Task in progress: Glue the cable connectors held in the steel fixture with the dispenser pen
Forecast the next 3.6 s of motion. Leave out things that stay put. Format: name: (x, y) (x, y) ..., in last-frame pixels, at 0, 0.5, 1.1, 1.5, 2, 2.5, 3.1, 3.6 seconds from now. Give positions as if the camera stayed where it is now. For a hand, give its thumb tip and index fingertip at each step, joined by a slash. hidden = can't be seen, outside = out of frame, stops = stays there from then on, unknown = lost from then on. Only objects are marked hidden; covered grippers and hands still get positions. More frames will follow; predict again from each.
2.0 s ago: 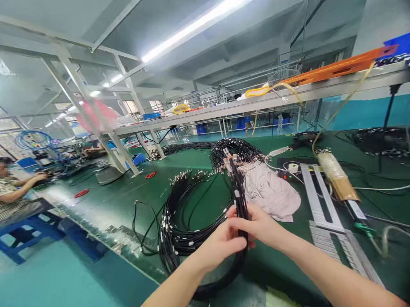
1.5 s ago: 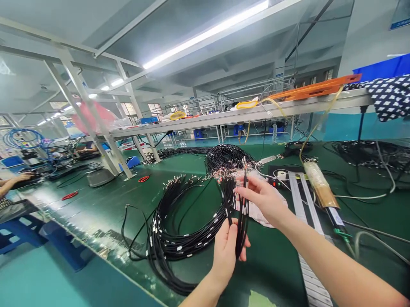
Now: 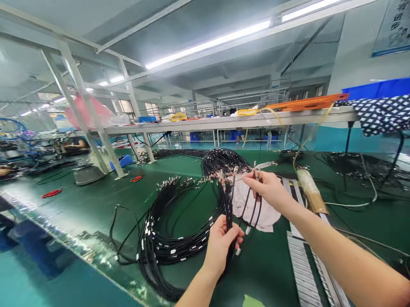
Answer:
bunch of black cables with metal connectors: (229, 223) (233, 253) (229, 259) (235, 264) (235, 273) (223, 269) (215, 279) (213, 284)
left hand: (241, 225)/(235, 229) (241, 223)/(239, 231) (236, 223)/(235, 231) (246, 228)/(243, 237) (241, 229)/(238, 245) (220, 218)/(222, 211) (224, 210)/(223, 207) (236, 216)/(235, 223)
right hand: (242, 178)/(246, 183) (241, 187)/(237, 189) (239, 189)/(242, 191) (248, 183)/(255, 189) (236, 189)/(244, 194) (220, 198)/(222, 204) (219, 203)/(225, 209) (230, 195)/(239, 202)

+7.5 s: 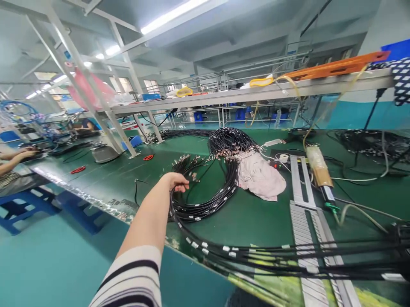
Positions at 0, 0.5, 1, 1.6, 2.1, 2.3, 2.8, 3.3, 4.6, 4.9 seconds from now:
bunch of black cables with metal connectors: (247, 258) (243, 191) (322, 232) (306, 224) (322, 231) (328, 231) (280, 184) (226, 195) (227, 185) (226, 185)
left hand: (188, 163)/(190, 166) (179, 92)/(176, 95) (352, 173)/(322, 168) (340, 151)/(321, 158) (365, 166)/(341, 169) (384, 176)/(357, 175) (320, 203)/(320, 205) (311, 233)/(304, 235) (317, 223)/(320, 223) (294, 219)/(294, 218)

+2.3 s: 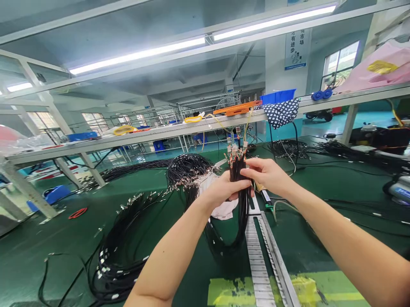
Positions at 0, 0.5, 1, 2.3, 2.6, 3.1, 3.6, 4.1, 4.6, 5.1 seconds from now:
bunch of black cables with metal connectors: (238, 235) (199, 206) (169, 232) (175, 219) (175, 219) (178, 217) (182, 216) (187, 213) (180, 217) (177, 218)
left hand: (255, 181)/(251, 182) (227, 213)/(227, 214) (248, 239)/(246, 243) (256, 225)/(259, 224) (242, 229)/(242, 228) (239, 227)/(238, 230) (238, 215)/(238, 219) (237, 219)/(235, 226) (239, 219)/(237, 226) (235, 222)/(244, 223)
right hand: (240, 171)/(239, 172) (236, 209)/(236, 211) (276, 265)/(272, 243) (256, 208)/(251, 208) (257, 218)/(255, 218) (263, 216)/(258, 215) (268, 212)/(261, 205) (267, 215)/(259, 212) (254, 224)/(251, 220) (252, 221)/(252, 222)

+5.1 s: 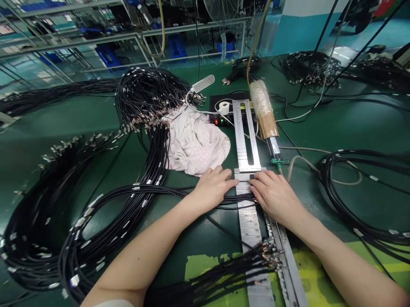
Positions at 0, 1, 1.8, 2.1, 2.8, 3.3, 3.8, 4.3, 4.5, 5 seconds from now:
bunch of black cables with metal connectors: (122, 192) (124, 192) (128, 191) (124, 190) (109, 201) (118, 196) (126, 192) (126, 191) (124, 190) (123, 192)
left hand: (225, 183)/(237, 183) (225, 182)/(225, 188) (225, 181)/(223, 188) (223, 185)/(239, 184) (232, 195)/(228, 198) (228, 184)/(229, 187) (226, 185)/(223, 192) (226, 185)/(225, 190) (229, 189)/(238, 189) (233, 195)/(231, 197)
right hand: (251, 186)/(250, 184) (271, 186)/(261, 178) (260, 190)/(251, 183) (251, 192)/(247, 186) (265, 188)/(258, 188) (272, 186)/(264, 187) (269, 189)/(261, 187) (264, 193)/(258, 189) (255, 199)/(250, 189) (261, 192)/(252, 190)

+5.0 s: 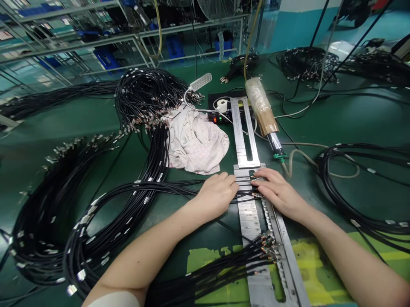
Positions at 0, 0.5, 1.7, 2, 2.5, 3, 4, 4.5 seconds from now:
bunch of black cables with metal connectors: (125, 188) (124, 189) (131, 187) (128, 188) (128, 188) (128, 187) (113, 200) (121, 193)
left hand: (233, 189)/(231, 192) (236, 199)/(234, 201) (225, 189)/(228, 195) (224, 186)/(227, 191) (224, 188)/(228, 193) (225, 189)/(239, 190) (229, 215)/(230, 215) (227, 193)/(227, 198)
right hand: (260, 186)/(251, 184) (273, 179)/(269, 192) (266, 187)/(257, 185) (266, 186)/(257, 184) (267, 185)/(258, 184) (256, 193)/(252, 193) (269, 191)/(257, 182) (271, 187)/(259, 180)

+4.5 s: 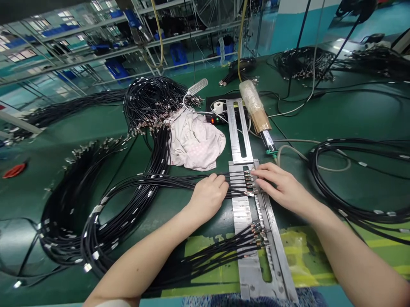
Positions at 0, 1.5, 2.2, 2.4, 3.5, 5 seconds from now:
bunch of black cables with metal connectors: (127, 183) (129, 179) (131, 182) (131, 183) (134, 183) (137, 184)
left hand: (221, 187)/(221, 192) (225, 189)/(231, 189) (229, 195)/(231, 197) (231, 190)/(231, 193) (235, 192)/(235, 197) (228, 194)/(227, 199)
right hand: (258, 179)/(248, 173) (258, 189)/(246, 191) (264, 192)/(256, 196) (264, 187)/(257, 190) (260, 194)/(246, 193) (265, 185)/(251, 183)

